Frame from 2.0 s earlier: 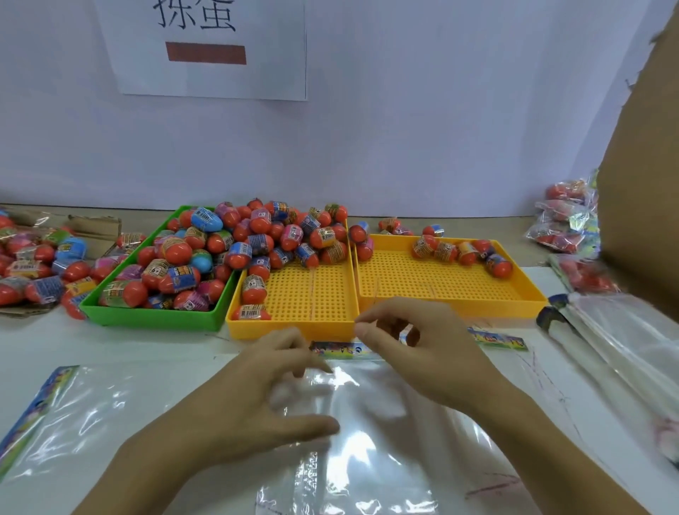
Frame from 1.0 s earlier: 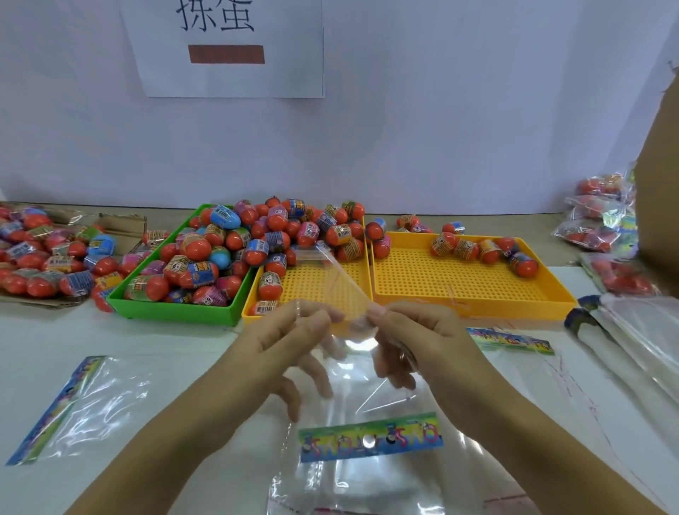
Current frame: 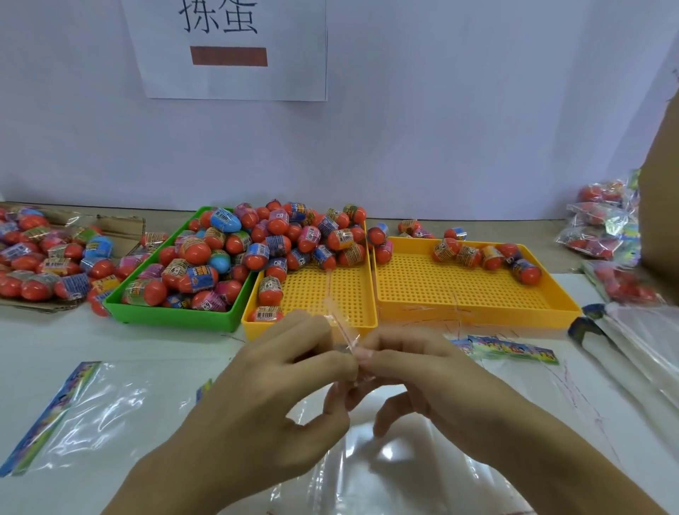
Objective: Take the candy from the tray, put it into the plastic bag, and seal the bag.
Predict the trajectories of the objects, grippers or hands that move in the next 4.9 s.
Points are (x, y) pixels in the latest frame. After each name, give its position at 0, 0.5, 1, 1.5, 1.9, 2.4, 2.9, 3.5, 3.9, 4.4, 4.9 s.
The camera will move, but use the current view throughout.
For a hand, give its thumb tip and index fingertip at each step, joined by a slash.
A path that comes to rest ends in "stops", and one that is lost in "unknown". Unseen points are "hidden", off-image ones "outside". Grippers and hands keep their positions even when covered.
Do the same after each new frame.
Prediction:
clear plastic bag with colorful header: (334, 356) (339, 363) (330, 389) (333, 326) (331, 333) (324, 344) (317, 367) (315, 362) (265, 307) (305, 339) (302, 344)
red candy egg with brown label: (446, 250) (446, 250) (446, 250) (446, 250) (446, 250) (443, 254) (336, 335) (341, 325) (264, 317) (278, 367) (280, 368)
red candy egg with blue label: (378, 234) (378, 234) (378, 234) (378, 234) (378, 234) (378, 234) (378, 234) (378, 234) (378, 234) (379, 234) (320, 268)
left hand: (348, 381)/(352, 380) (385, 422)/(340, 392) (352, 409)/(338, 388) (354, 400)/(334, 345) (363, 398)/(320, 354) (335, 392)/(315, 345) (341, 390)/(320, 344) (343, 400)/(328, 353) (317, 349)/(267, 300) (312, 370)/(296, 330) (316, 355)/(294, 323)
right hand: (341, 359)/(344, 380) (361, 367)/(360, 388) (342, 367)/(353, 370) (365, 344)/(367, 351) (453, 239)/(460, 243) (438, 255)/(443, 243) (345, 345)/(344, 314) (345, 333)/(339, 315) (401, 233)/(383, 236) (377, 249)/(375, 219) (318, 289)/(330, 246)

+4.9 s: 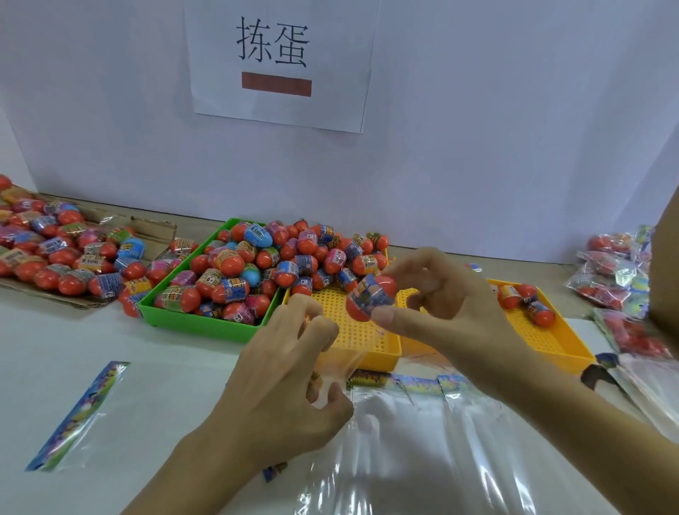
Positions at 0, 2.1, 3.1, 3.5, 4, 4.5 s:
clear plastic bag with colorful header: (337, 366) (334, 396) (331, 385) (335, 390) (336, 374) (332, 394)
red candy egg with blue label: (370, 297) (326, 412) (338, 396) (338, 399) (329, 407) (325, 414)
red candy egg with pink label: hidden (360, 341) (321, 360) (323, 371) (324, 383) (322, 392)
red candy egg with brown label: (489, 294) (489, 294) (489, 294) (489, 294) (473, 279) (457, 265)
left hand: (348, 379)/(333, 345) (354, 340)/(351, 331) (386, 397)/(325, 330) (388, 394)/(333, 339) (365, 389)/(345, 370) (365, 412)/(355, 387)
right hand: (367, 317)/(379, 277) (351, 350)/(354, 332) (327, 359)/(324, 350) (315, 371)/(317, 360) (461, 270)/(454, 264) (454, 265)/(450, 257)

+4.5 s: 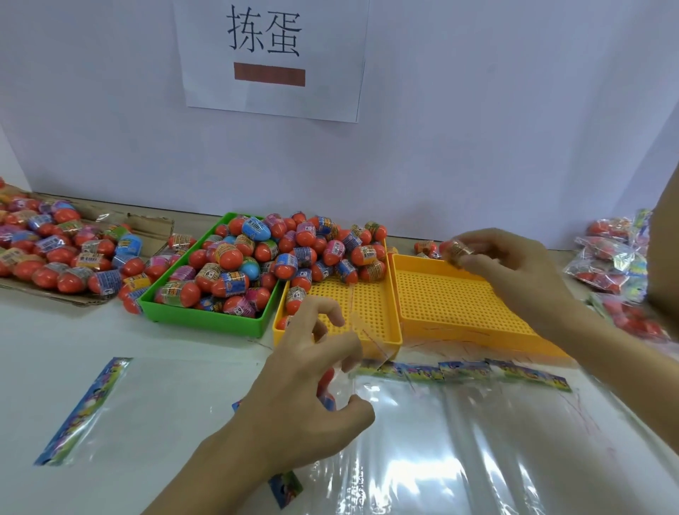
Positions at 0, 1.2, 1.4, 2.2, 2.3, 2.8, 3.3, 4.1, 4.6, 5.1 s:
clear plastic bag with colorful header: (334, 382) (332, 376) (337, 376) (368, 367) (359, 357) (367, 342) (389, 388) (375, 355) (372, 377) (369, 373)
red candy egg with brown label: hidden (317, 409) (320, 401) (354, 396) (351, 389) (348, 376) (371, 417) (357, 390) (351, 404) (350, 402)
red candy egg with blue label: (328, 402) (344, 400) (349, 391) (391, 386) (385, 383) (383, 370) (410, 417) (396, 384) (392, 405) (388, 400)
red candy egg with pink label: (325, 380) (314, 355) (326, 361) (341, 346) (332, 339) (346, 328) (374, 382) (351, 349) (350, 357) (346, 358)
red candy egg with brown label: (456, 252) (344, 340) (344, 335) (369, 326) (359, 318) (380, 302) (407, 363) (386, 338) (391, 356) (387, 356)
thin adhesive backing strip: hidden hidden hidden hidden hidden hidden hidden (382, 269) (386, 286) (381, 290)
left hand: (368, 400)/(357, 375) (351, 372)/(333, 347) (333, 367)/(332, 347) (381, 369)/(377, 336) (374, 358)/(364, 325) (368, 332)/(367, 321) (390, 352)/(388, 345) (350, 300)/(368, 305) (354, 321)/(365, 310) (353, 320)/(356, 326)
right hand: (453, 252)/(449, 244) (393, 305)/(394, 275) (338, 366)/(343, 348) (389, 313)/(367, 334) (371, 338)/(357, 355) (384, 333)/(368, 345) (406, 322)/(381, 341) (403, 325)/(373, 319) (413, 317)/(381, 327) (416, 319)/(385, 310)

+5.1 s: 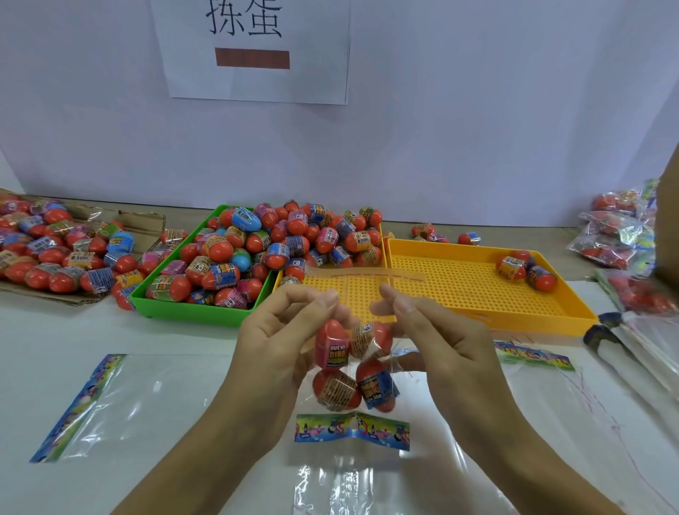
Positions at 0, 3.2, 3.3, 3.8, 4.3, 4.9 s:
clear plastic bag with colorful header: (355, 359) (356, 395) (348, 374) (312, 330) (315, 336) (315, 340)
red candy egg with brown label: (336, 390) (332, 429) (328, 405) (293, 367) (297, 371) (301, 371)
red candy egg with blue label: (376, 385) (370, 425) (368, 401) (333, 352) (336, 357) (338, 356)
red candy egg with pink label: (332, 345) (349, 384) (339, 363) (285, 320) (290, 325) (294, 328)
red candy egg with brown label: (370, 341) (386, 384) (381, 363) (323, 307) (326, 312) (329, 315)
thin adhesive backing strip: (366, 274) (443, 309) (466, 284) (430, 323) (440, 315) (434, 322)
left hand: (337, 306)/(342, 312) (364, 326)/(380, 313) (338, 302)/(349, 278) (259, 269)/(270, 251) (268, 272)/(283, 258) (273, 275)/(291, 265)
right hand: (404, 302)/(371, 295) (483, 292)/(478, 304) (509, 267)/(509, 278) (443, 304)/(455, 332) (449, 278)/(460, 292) (441, 291)/(442, 298)

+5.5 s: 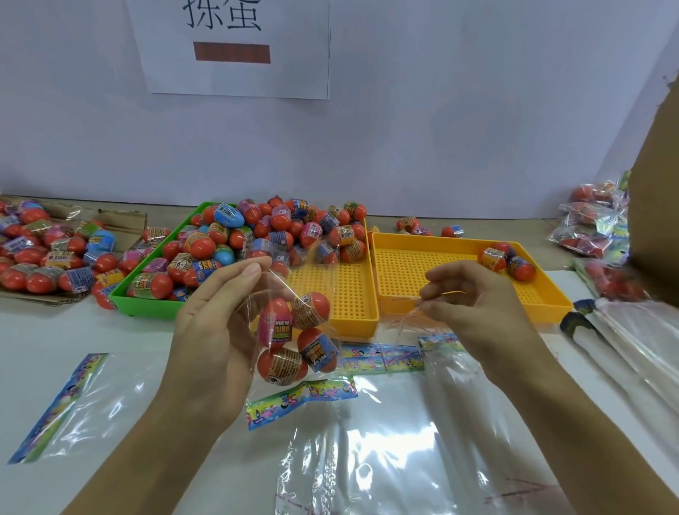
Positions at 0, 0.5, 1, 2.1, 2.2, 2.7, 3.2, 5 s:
clear plastic bag with colorful header: (297, 334) (295, 334) (294, 335) (344, 361) (345, 359) (356, 359) (359, 378) (364, 392)
red candy egg with brown label: (281, 365) (280, 365) (281, 366) (327, 386) (328, 387) (337, 386) (336, 397) (336, 412)
red candy egg with blue label: (317, 349) (317, 349) (316, 349) (369, 380) (369, 379) (379, 377) (384, 390) (394, 402)
red candy egg with pink label: (275, 324) (274, 323) (274, 323) (322, 341) (322, 341) (329, 336) (332, 344) (332, 349)
red candy egg with brown label: (310, 311) (308, 309) (308, 311) (361, 331) (361, 330) (369, 327) (374, 336) (383, 337)
left hand: (254, 271)/(273, 260) (253, 269)/(273, 258) (254, 272)/(272, 259) (292, 287)/(315, 281) (293, 285)/(315, 279) (312, 309)/(335, 289) (327, 315)/(336, 315) unknown
right hand: (418, 304)/(424, 277) (408, 326)/(404, 321) (404, 308)/(409, 312) (386, 298)/(363, 302) (386, 295)/(362, 301) (395, 298)/(372, 288) (408, 304)/(389, 303) (407, 318)/(381, 321)

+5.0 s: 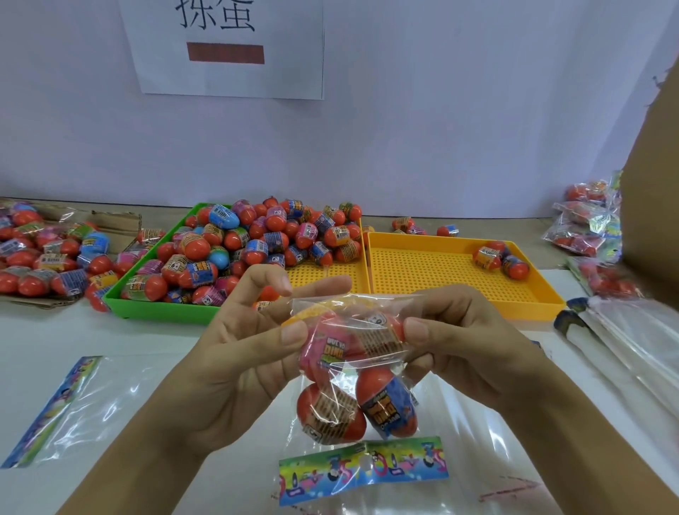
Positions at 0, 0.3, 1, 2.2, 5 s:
clear plastic bag with colorful header: (358, 393) (346, 362) hidden hidden hidden
red candy egg with brown label: (330, 413) (321, 381) hidden hidden hidden
red candy egg with blue label: (387, 402) (371, 371) hidden hidden hidden
red candy egg with pink label: (326, 350) (318, 325) hidden hidden hidden
red candy egg with brown label: (377, 338) (368, 313) hidden hidden hidden
clear plastic bag with colorful header: (381, 415) (381, 415) (381, 415) (329, 301) (309, 369)
right hand: (400, 318)/(374, 321) (396, 311)/(356, 290) (539, 157)/(526, 115) (353, 327)/(358, 324) (364, 321)/(353, 309)

